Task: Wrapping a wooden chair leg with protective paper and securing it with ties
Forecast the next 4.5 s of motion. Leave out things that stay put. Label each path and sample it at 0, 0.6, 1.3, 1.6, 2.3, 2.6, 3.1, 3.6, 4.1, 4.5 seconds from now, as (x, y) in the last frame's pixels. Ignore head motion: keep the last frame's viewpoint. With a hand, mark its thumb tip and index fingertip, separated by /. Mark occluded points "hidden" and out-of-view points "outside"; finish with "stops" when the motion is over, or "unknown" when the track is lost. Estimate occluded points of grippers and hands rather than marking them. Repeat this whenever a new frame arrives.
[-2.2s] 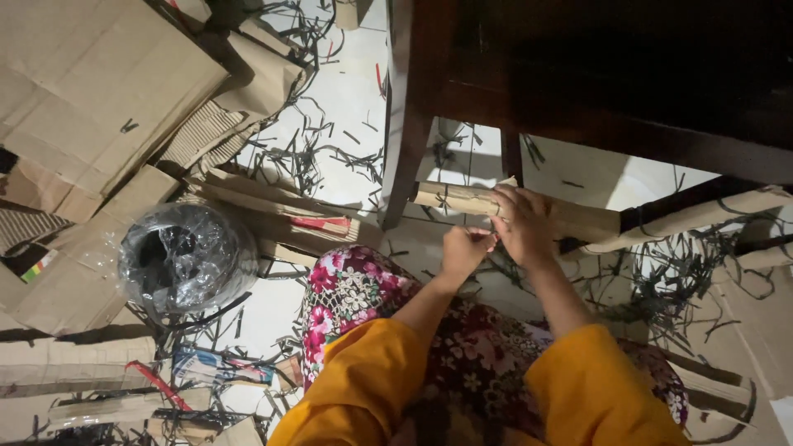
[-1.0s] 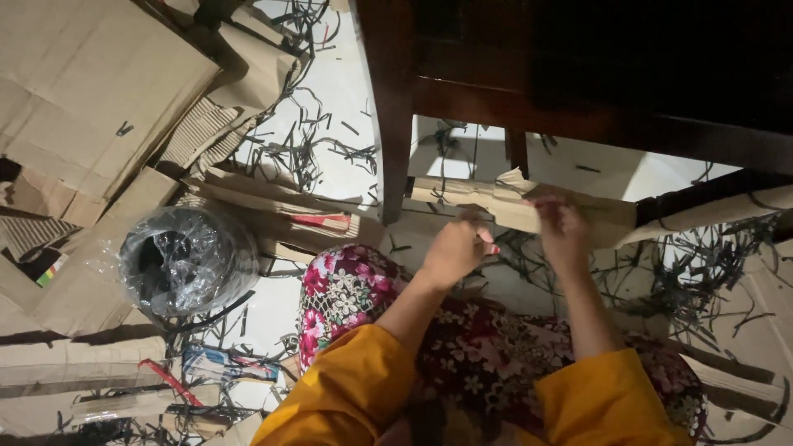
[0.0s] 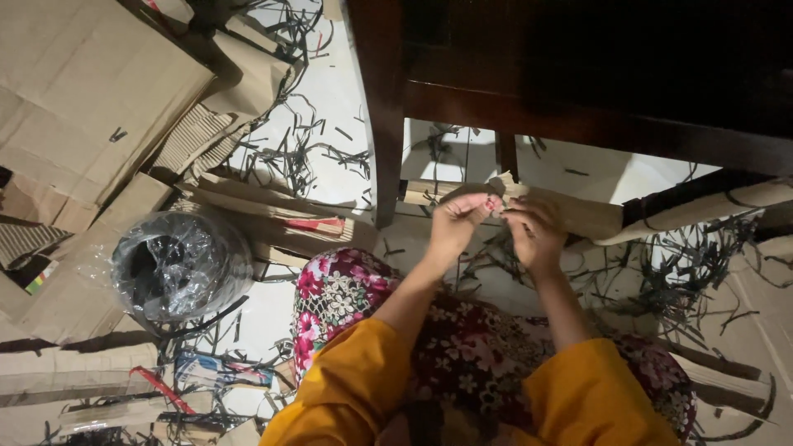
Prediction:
left hand: (495, 203)/(495, 194) (493, 209)/(500, 174) (486, 217)/(472, 156) (484, 218)/(475, 159) (492, 212)/(491, 197) (489, 218)/(490, 194) (493, 222)/(484, 220) (480, 235)/(497, 224) (486, 255)/(501, 246) (470, 218)/(495, 200)
right hand: (507, 211)/(502, 213) (505, 217)/(501, 219) (498, 210)/(499, 207) (500, 211)/(499, 206) (503, 217)/(499, 210) (504, 213)/(504, 207) (502, 208)/(500, 204) (504, 205)/(508, 202) (503, 181)/(502, 184) (502, 176)/(502, 178)

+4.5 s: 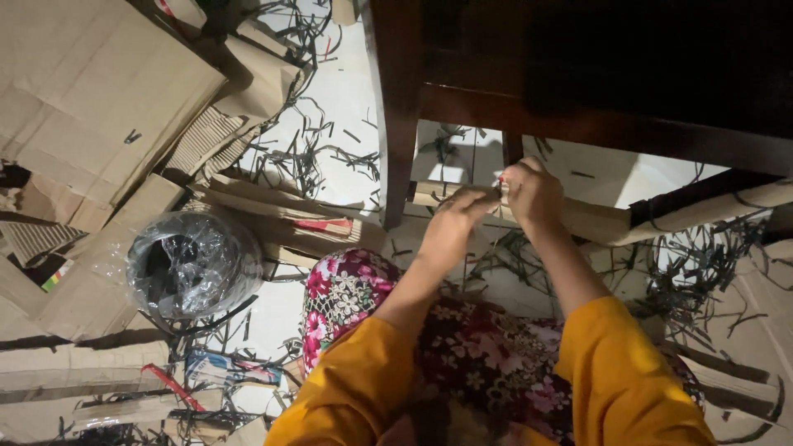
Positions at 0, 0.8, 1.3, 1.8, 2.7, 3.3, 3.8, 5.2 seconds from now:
left hand: (476, 214)/(500, 196) (501, 202)/(490, 197) (494, 204)/(491, 210) (490, 196)/(488, 203) (491, 208)/(480, 167) (488, 212)/(482, 168) (489, 204)/(489, 197) (490, 235)/(493, 217)
right hand: (507, 174)/(507, 176) (512, 197)/(516, 199) (544, 185)/(539, 167) (509, 216)/(526, 208) (500, 197)/(506, 192) (498, 204)/(498, 201) (501, 201)/(501, 195) (516, 228)/(516, 229)

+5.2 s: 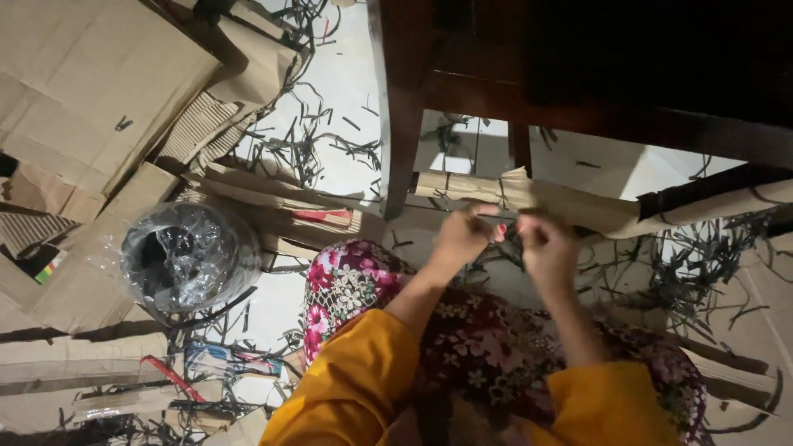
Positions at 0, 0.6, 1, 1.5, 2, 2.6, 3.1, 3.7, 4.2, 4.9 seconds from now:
black-handled scissors: hidden hidden hidden (508, 267) (513, 269) (519, 273) (530, 269) (503, 298) (503, 282) (503, 282)
left hand: (498, 233)/(502, 215) (491, 238)/(491, 241) (491, 233)/(492, 235) (489, 245)/(493, 238) (480, 237)/(485, 236) (467, 222)/(479, 218) (463, 239)/(474, 247) (480, 263)/(484, 267) (480, 291)/(470, 296) (488, 379)/(494, 371)
right hand: (526, 227)/(526, 228) (536, 260)/(522, 265) (524, 257)/(509, 267) (507, 267)/(514, 255) (501, 275)/(517, 265) (543, 321)/(537, 304) (539, 285)/(548, 331) (517, 302)/(515, 308) (526, 278)/(538, 286) (619, 317)/(622, 314)

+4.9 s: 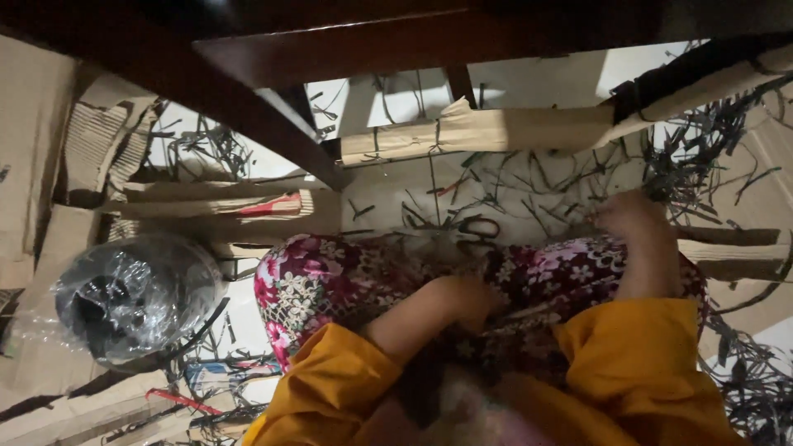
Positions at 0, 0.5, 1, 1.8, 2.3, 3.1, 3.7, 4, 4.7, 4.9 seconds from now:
black plastic tie: hidden hidden hidden hidden hidden hidden (394, 233) (398, 239) (509, 227) (495, 207)
left hand: (475, 327)/(481, 315) (486, 372)/(495, 371) (495, 392)/(496, 379) (505, 392)/(503, 378) (509, 407)/(516, 386) (512, 397)/(510, 391) (513, 386)/(504, 382) (512, 378)/(501, 376) (498, 249)/(485, 209) (497, 198)/(495, 180)
right hand: (601, 225)/(605, 219) (587, 204)/(584, 189) (442, 247)/(436, 236) (429, 215)/(432, 218) (428, 267)/(422, 256) (409, 233)/(410, 232) (452, 186)/(456, 190) (411, 235)/(410, 229) (523, 214)/(517, 212) (508, 209)/(507, 211)

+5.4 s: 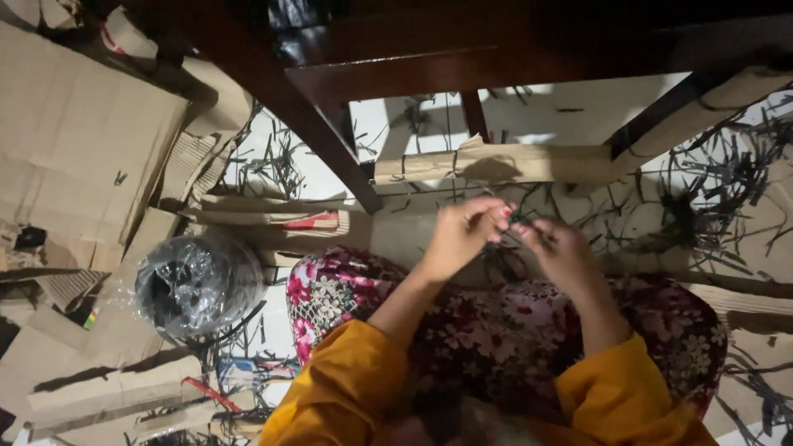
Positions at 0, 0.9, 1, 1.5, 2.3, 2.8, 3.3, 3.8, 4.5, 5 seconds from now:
black plastic tie: (515, 218) (545, 177) (527, 172) (525, 169) (546, 207) (555, 215) (545, 194) (532, 182) (512, 193) (543, 194)
left hand: (506, 208)/(510, 203) (507, 279)/(503, 279) (500, 275)/(500, 276) (519, 206)/(508, 192) (501, 253)/(500, 263) (542, 257)/(528, 197) (518, 283)/(511, 266) (519, 220)/(531, 220) (504, 224)/(499, 206) (543, 206)/(546, 196)
right hand: (515, 234)/(529, 227) (550, 135)/(561, 139) (547, 140)/(564, 138) (550, 143)/(551, 129) (576, 211)/(572, 205) (573, 218)/(573, 210) (559, 162)/(561, 166) (549, 155)/(565, 144) (505, 195)/(528, 152) (506, 185)/(526, 149)

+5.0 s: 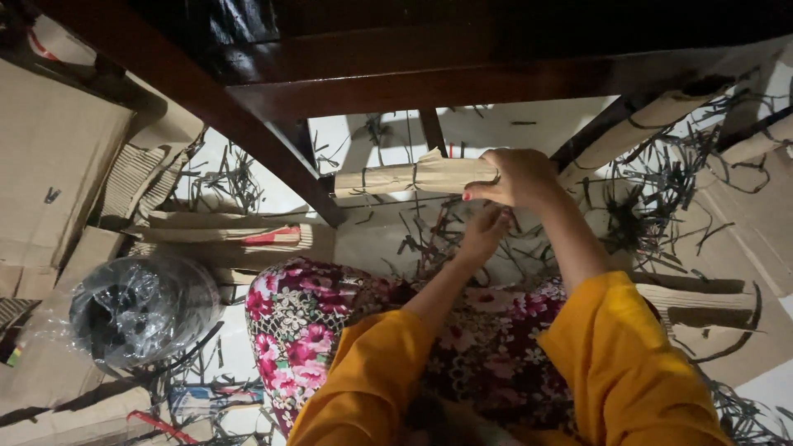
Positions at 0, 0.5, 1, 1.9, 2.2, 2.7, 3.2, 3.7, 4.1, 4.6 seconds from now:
black plastic tie: (503, 206) (496, 212) (500, 201) (505, 195) (503, 193) (503, 189) (503, 188) (507, 190) (508, 185) (501, 186)
left hand: (505, 216)/(508, 207) (493, 220)/(498, 221) (497, 212)/(500, 215) (514, 177)/(515, 163) (508, 193)/(513, 136) (496, 199)/(473, 133) (498, 192)/(503, 172) (508, 191)/(516, 192) (488, 193)/(491, 199) (492, 203)/(485, 209)
right hand: (467, 198)/(486, 163) (484, 192)/(481, 175) (512, 195)/(500, 189) (520, 197)/(515, 193) (520, 197)/(518, 202) (510, 186)/(508, 184) (512, 189)/(508, 189) (517, 189)/(508, 184) (519, 179)/(519, 181) (526, 150)/(531, 165)

